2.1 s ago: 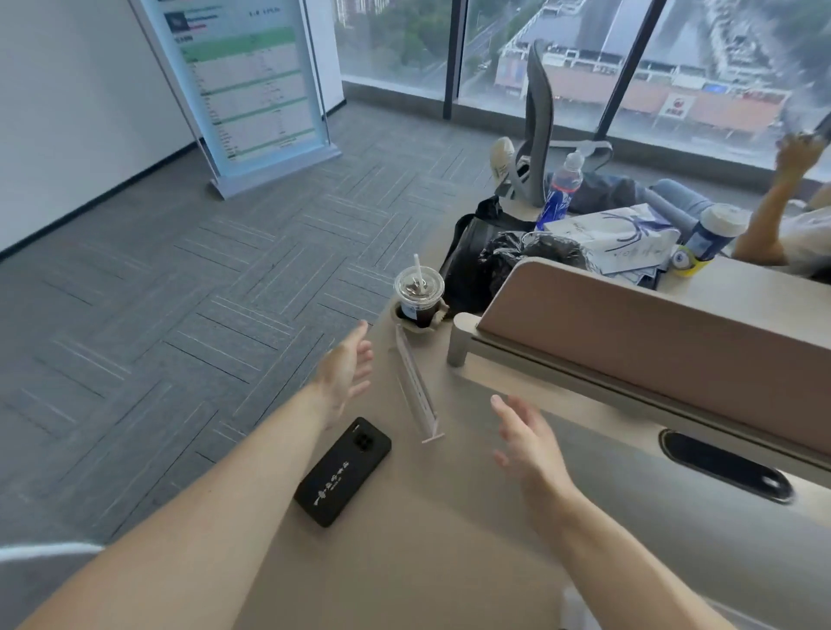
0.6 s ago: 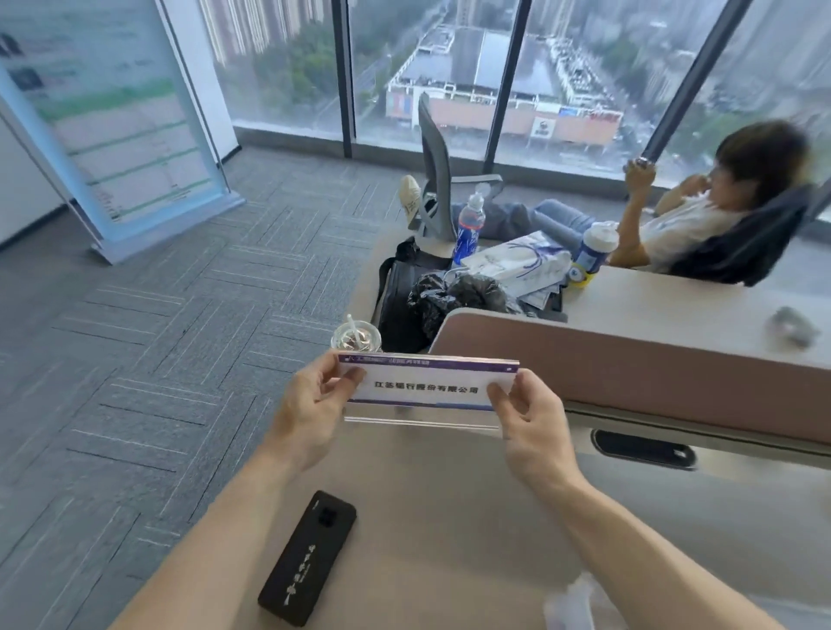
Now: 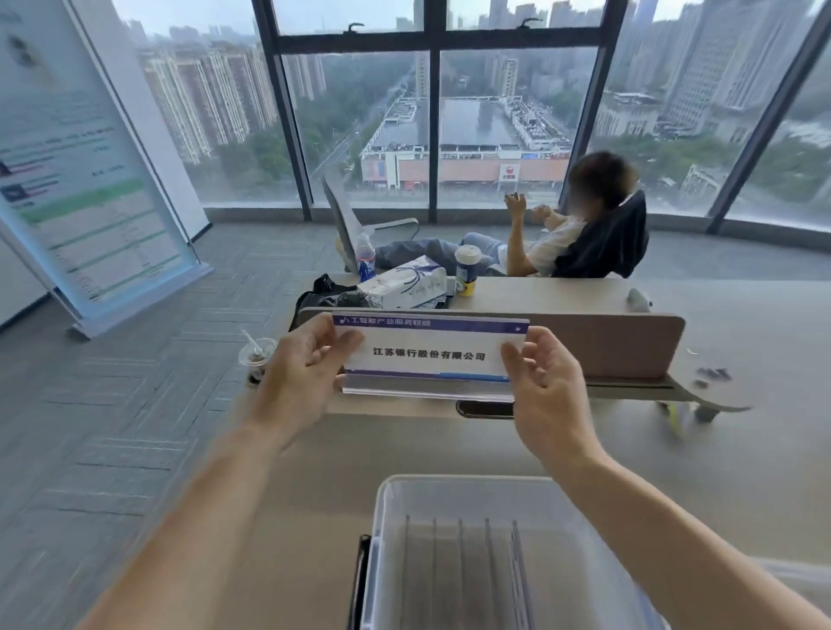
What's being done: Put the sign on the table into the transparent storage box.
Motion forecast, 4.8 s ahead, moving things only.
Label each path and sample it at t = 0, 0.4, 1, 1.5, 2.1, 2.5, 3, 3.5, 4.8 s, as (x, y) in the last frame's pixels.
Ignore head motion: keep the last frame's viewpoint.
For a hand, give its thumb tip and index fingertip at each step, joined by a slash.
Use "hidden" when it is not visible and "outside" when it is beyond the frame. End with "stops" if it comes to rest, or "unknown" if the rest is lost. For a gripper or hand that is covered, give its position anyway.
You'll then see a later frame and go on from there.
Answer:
acrylic name sign with purple and white card: (428, 355) (586, 398) (628, 440) (609, 529) (577, 596) (571, 605) (558, 607) (561, 602) (559, 599)
left hand: (357, 335)/(369, 337) (502, 361)/(487, 361) (610, 421)/(613, 425) (587, 493)/(591, 490) (570, 564)/(577, 571) (565, 573)/(563, 587) (558, 575)/(552, 579) (565, 579)/(546, 564) (559, 578)/(544, 567)
right hand: (503, 339)/(496, 349) (674, 377)/(668, 399) (691, 409)/(696, 386) (626, 510)/(610, 497) (596, 562)/(582, 549) (583, 579)/(551, 577) (567, 590)/(543, 584) (567, 590)/(542, 594) (570, 596)/(553, 603)

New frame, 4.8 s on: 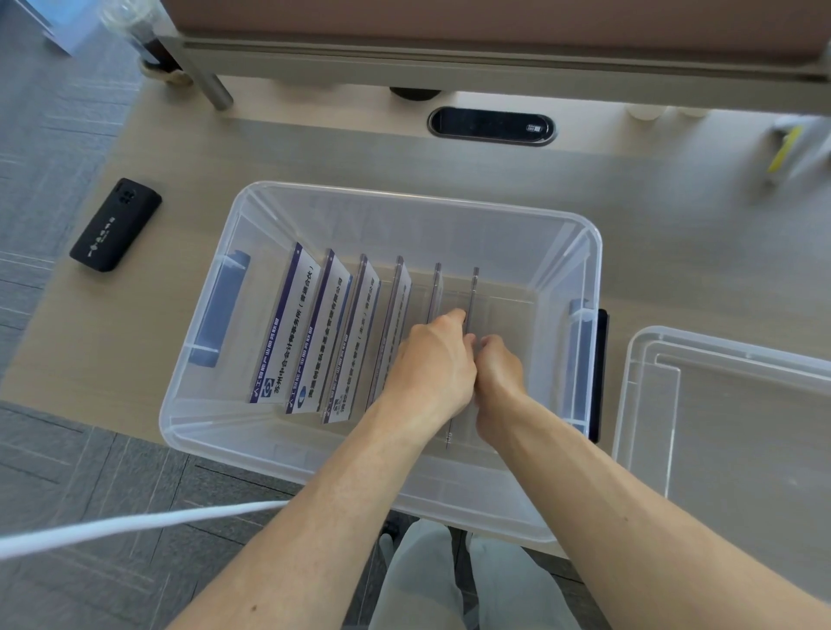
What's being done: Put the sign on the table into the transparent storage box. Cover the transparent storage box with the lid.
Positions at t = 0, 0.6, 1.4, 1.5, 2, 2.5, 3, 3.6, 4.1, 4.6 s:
left hand: (469, 331)/(461, 319) (468, 331)/(459, 317) (445, 313)/(442, 296) (441, 313)/(438, 295) (357, 333)/(331, 333) (336, 338)/(336, 342) (306, 301)/(288, 281) (303, 320)/(302, 325) (333, 138)/(349, 162) (762, 224)/(702, 238)
right hand: (485, 352)/(459, 355) (485, 353)/(464, 358) (488, 333)/(480, 331) (485, 326)/(456, 326) (457, 346)/(486, 328) (464, 358)/(479, 327) (464, 354)/(479, 328) (461, 351)/(479, 328) (513, 245)/(540, 236) outside

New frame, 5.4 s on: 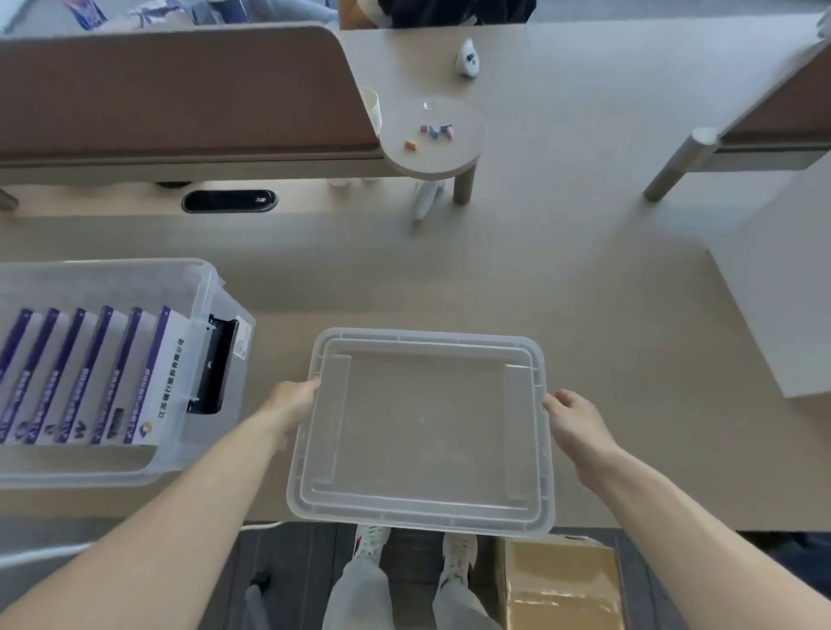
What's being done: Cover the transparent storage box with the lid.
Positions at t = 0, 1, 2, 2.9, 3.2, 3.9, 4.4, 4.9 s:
transparent plastic box lid: (423, 430) (251, 205) outside outside (15, 360) (39, 370) (43, 371) (45, 372)
left hand: (320, 380)/(307, 389) outside outside outside outside outside outside outside
right hand: (549, 398)/(558, 398) (486, 162)/(484, 124) outside (83, 341)/(123, 308) (133, 360)/(145, 341) (157, 368)/(164, 355) (157, 367)/(171, 349) (158, 366)/(223, 339)

